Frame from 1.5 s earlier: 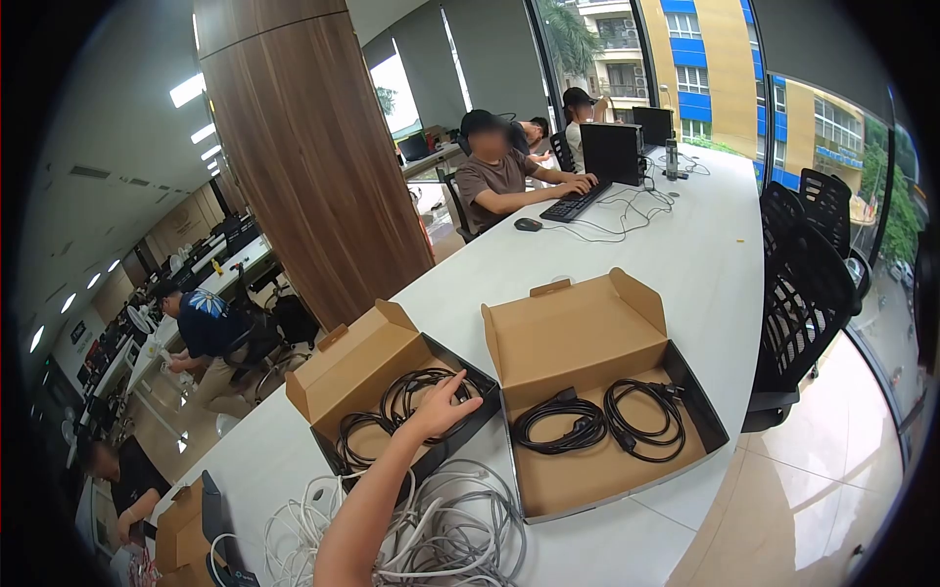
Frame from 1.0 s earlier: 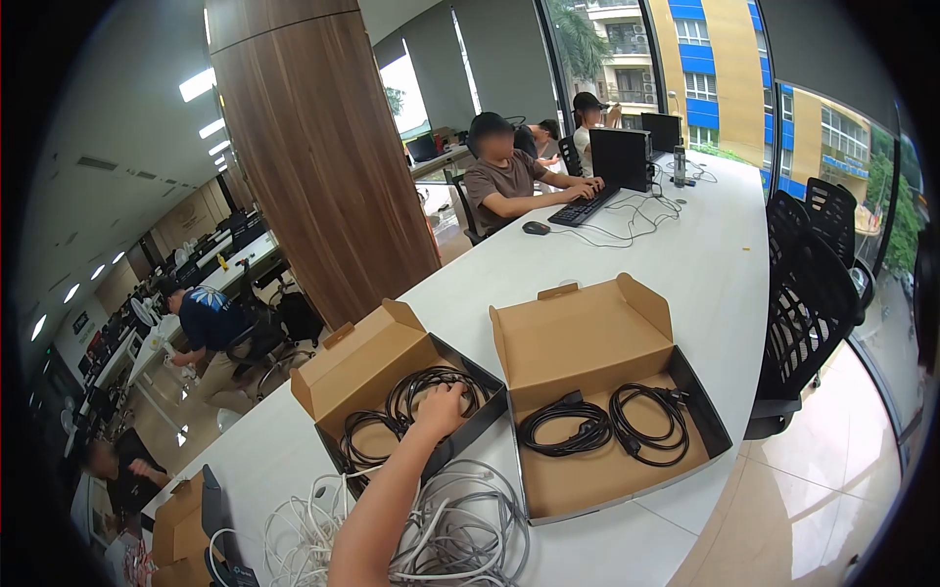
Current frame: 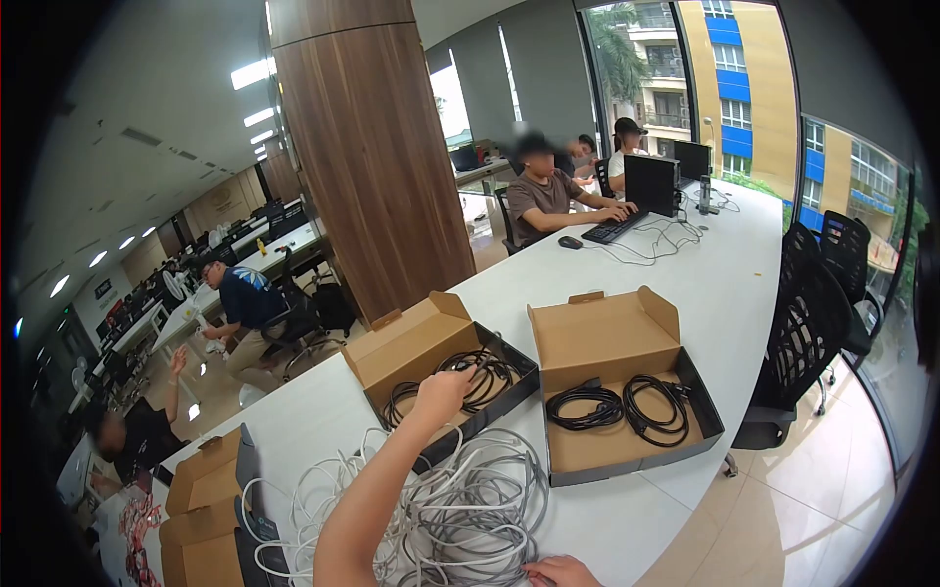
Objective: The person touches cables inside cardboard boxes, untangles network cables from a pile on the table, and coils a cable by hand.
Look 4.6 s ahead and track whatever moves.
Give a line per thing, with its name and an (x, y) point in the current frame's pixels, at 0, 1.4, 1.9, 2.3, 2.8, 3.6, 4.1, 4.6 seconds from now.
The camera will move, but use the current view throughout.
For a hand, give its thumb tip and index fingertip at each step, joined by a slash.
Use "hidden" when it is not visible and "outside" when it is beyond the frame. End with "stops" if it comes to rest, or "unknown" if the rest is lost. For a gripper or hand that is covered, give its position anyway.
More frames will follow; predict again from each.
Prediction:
left hand: (465, 384)/(472, 369) (481, 402)/(487, 399) (509, 422)/(500, 412) (497, 415)/(498, 403) (494, 408)/(487, 392) (360, 514)/(353, 487) outside outside
right hand: (536, 580)/(532, 571) (536, 579)/(530, 568) (536, 580)/(529, 568) (536, 580)/(530, 569) (536, 581)/(529, 569) (532, 582)/(525, 576) outside outside

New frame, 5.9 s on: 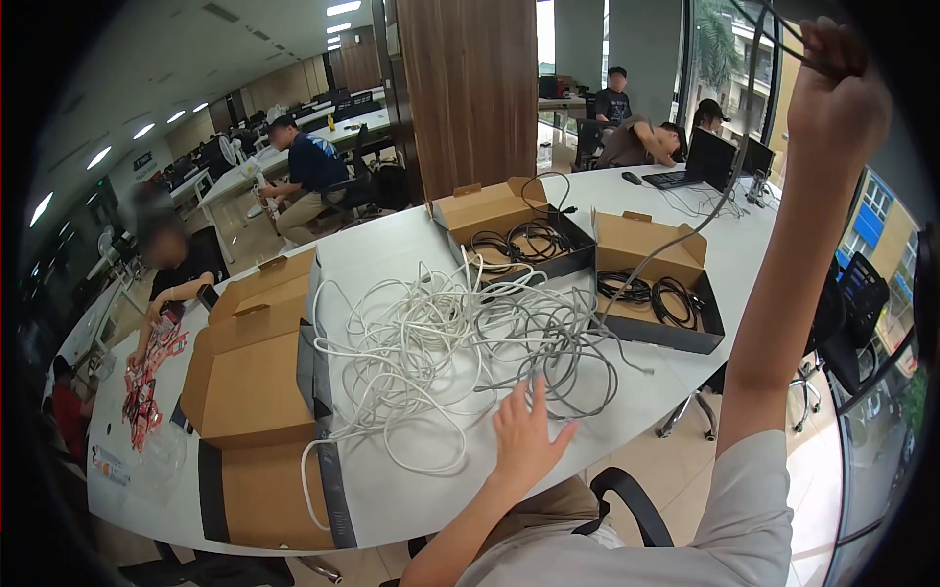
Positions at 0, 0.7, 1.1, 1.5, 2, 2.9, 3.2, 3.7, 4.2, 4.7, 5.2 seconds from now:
gray network cable: (778, 44) (597, 234) (499, 257) (497, 273) (503, 232) (598, 166) (614, 182) (623, 160) (582, 245) (551, 312) (596, 307)
gray network cable: hidden hidden hidden hidden hidden (499, 350) (487, 351) (488, 350) (374, 290) (386, 298) (413, 337)
left hand: (570, 422)/(541, 378) (504, 204)/(520, 235) (414, 186)/(434, 219) (431, 265)/(454, 259) (535, 333)/(518, 285) (497, 351)/(479, 338) (485, 339)/(466, 340) (470, 339)/(460, 337) (324, 312)/(318, 313) (307, 298)/(281, 296) (369, 303)/(345, 282)

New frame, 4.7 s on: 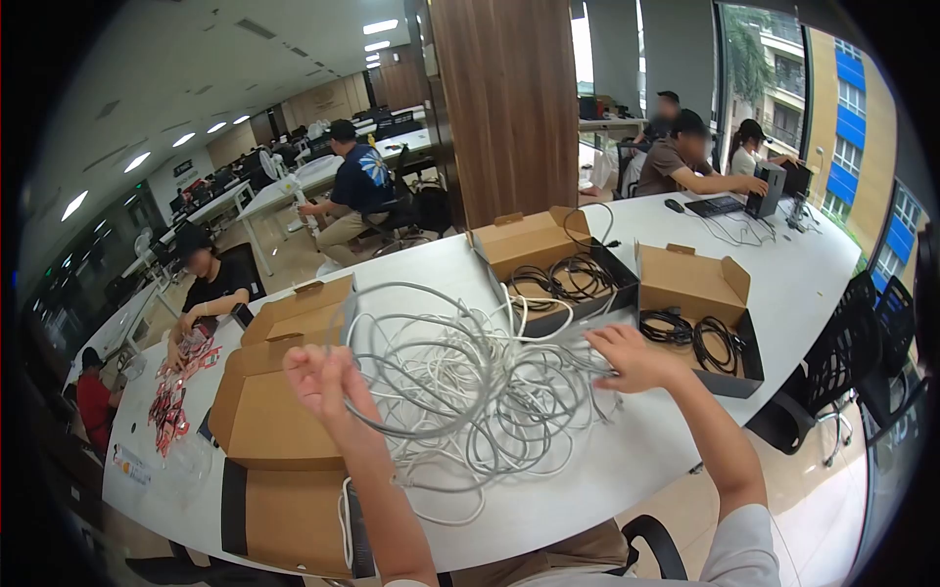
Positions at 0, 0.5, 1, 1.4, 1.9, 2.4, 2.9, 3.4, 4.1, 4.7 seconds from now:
gray network cable: (590, 360) (637, 357) (637, 357) (637, 357) (589, 362) (546, 445) (615, 410) stops
gray network cable: (417, 361) (445, 395) (454, 357) (418, 342) (428, 345) (423, 342) (431, 354) (461, 354) (489, 340) (521, 299)
left hand: (335, 356)/(307, 352) (400, 360)/(375, 337) (419, 347)/(414, 325) (339, 351)/(341, 335) (343, 356)/(348, 334) (344, 358)/(350, 334) (394, 339)/(395, 316) (436, 373)/(435, 346) (464, 345)/(453, 306) (280, 360)/(264, 345)
right hand: (599, 383)/(588, 331) (477, 392)/(471, 355) (486, 352)/(477, 323) (640, 342)/(661, 306) (560, 428)/(541, 414) (509, 538)/(486, 523) (580, 403)/(593, 382) (487, 377)/(496, 325) (538, 322)/(524, 329) (647, 272)/(633, 270)

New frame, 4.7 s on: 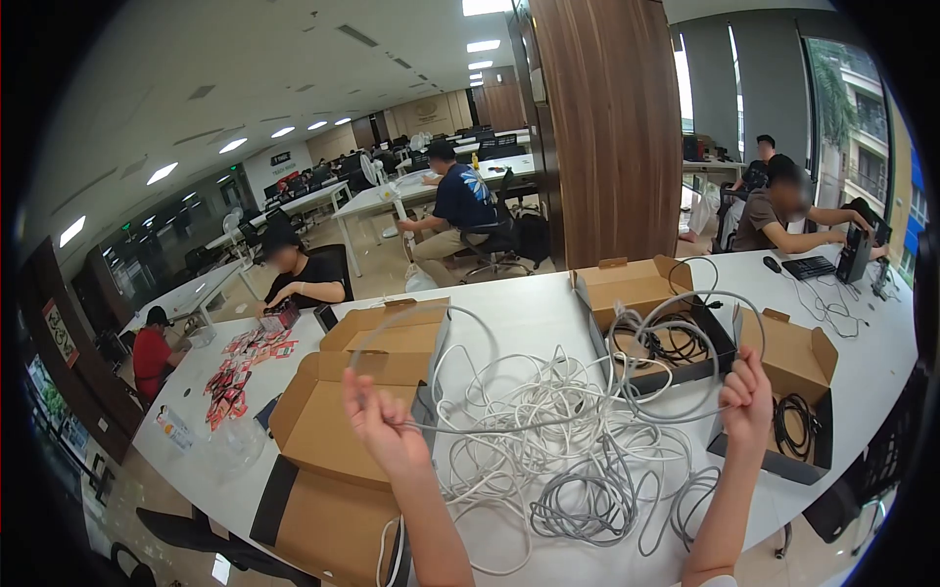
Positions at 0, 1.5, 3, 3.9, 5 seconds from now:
gray network cable: (639, 374) (602, 409) (584, 523) (527, 445) (614, 423)
left hand: (366, 391)/(350, 371) (452, 377)/(448, 379) (393, 371)/(414, 369) (480, 388)/(497, 381) (569, 405)/(597, 388)
right hand: (756, 352)/(744, 350) (729, 364)/(733, 372) (817, 374)/(809, 376) (582, 477)/(588, 416) (619, 428)/(631, 440)

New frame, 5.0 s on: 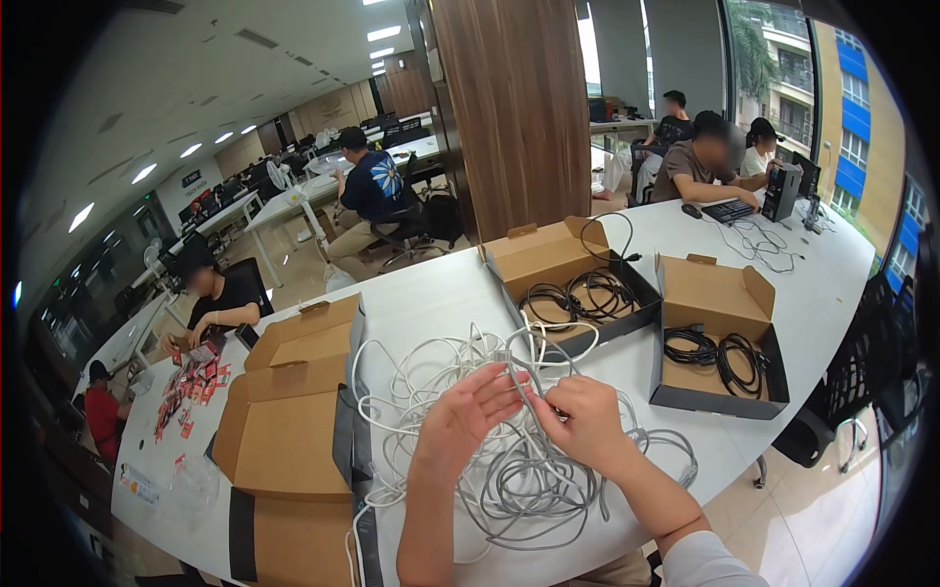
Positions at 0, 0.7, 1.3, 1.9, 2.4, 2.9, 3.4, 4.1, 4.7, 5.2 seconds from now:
gray network cable: (529, 399) (460, 377) (401, 402) (498, 374) (371, 419) (445, 398) (550, 435) (527, 432) (364, 382) (457, 418)
left hand: (474, 389)/(504, 365) (402, 373)/(417, 372) (307, 404)/(328, 421) (401, 397)/(420, 419) (245, 447)/(271, 454) (355, 395)/(375, 415) (505, 386)/(517, 415) (498, 386)/(506, 387) (327, 374)/(338, 374) (422, 381)/(436, 390)
right hand: (536, 403)/(553, 413) (518, 454)/(520, 403) (572, 397)/(577, 393) (596, 376)/(578, 330) (590, 375)/(582, 367) (614, 332)/(598, 327) (567, 375)/(554, 346) (571, 390)/(517, 374) (556, 490)/(542, 493) (576, 406)/(564, 400)

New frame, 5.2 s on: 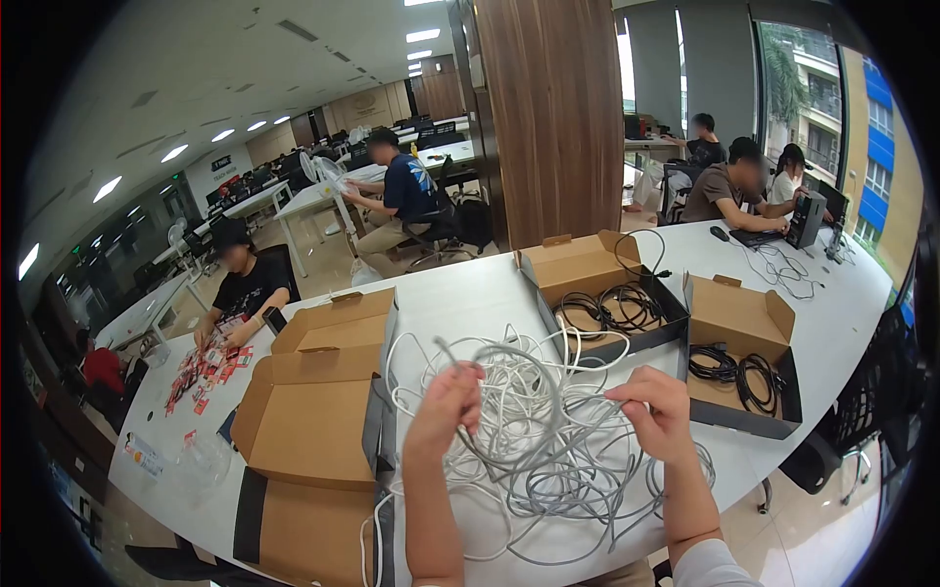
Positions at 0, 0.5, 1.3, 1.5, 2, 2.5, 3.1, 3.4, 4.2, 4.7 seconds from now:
gray network cable: (507, 406) (556, 441) (550, 451) (558, 429) (560, 391) (576, 397) (560, 368) (570, 411) (637, 341) (724, 325)
left hand: (472, 370)/(483, 380) (561, 391)/(566, 412) (561, 413)/(566, 417) (548, 405)/(557, 399) (493, 369)/(516, 393) (518, 365)/(545, 366) (499, 365)/(522, 368) (531, 380)/(562, 377) (539, 381)/(543, 391) (576, 396)/(579, 382)
right hand: (621, 399)/(611, 393) (599, 402)/(587, 375) (575, 406)/(558, 390) (590, 388)/(588, 375) (594, 381)/(592, 368) (612, 376)/(604, 341) (610, 358)/(588, 363) (597, 377)/(584, 391) (701, 328)/(682, 342) (774, 332)/(753, 334)

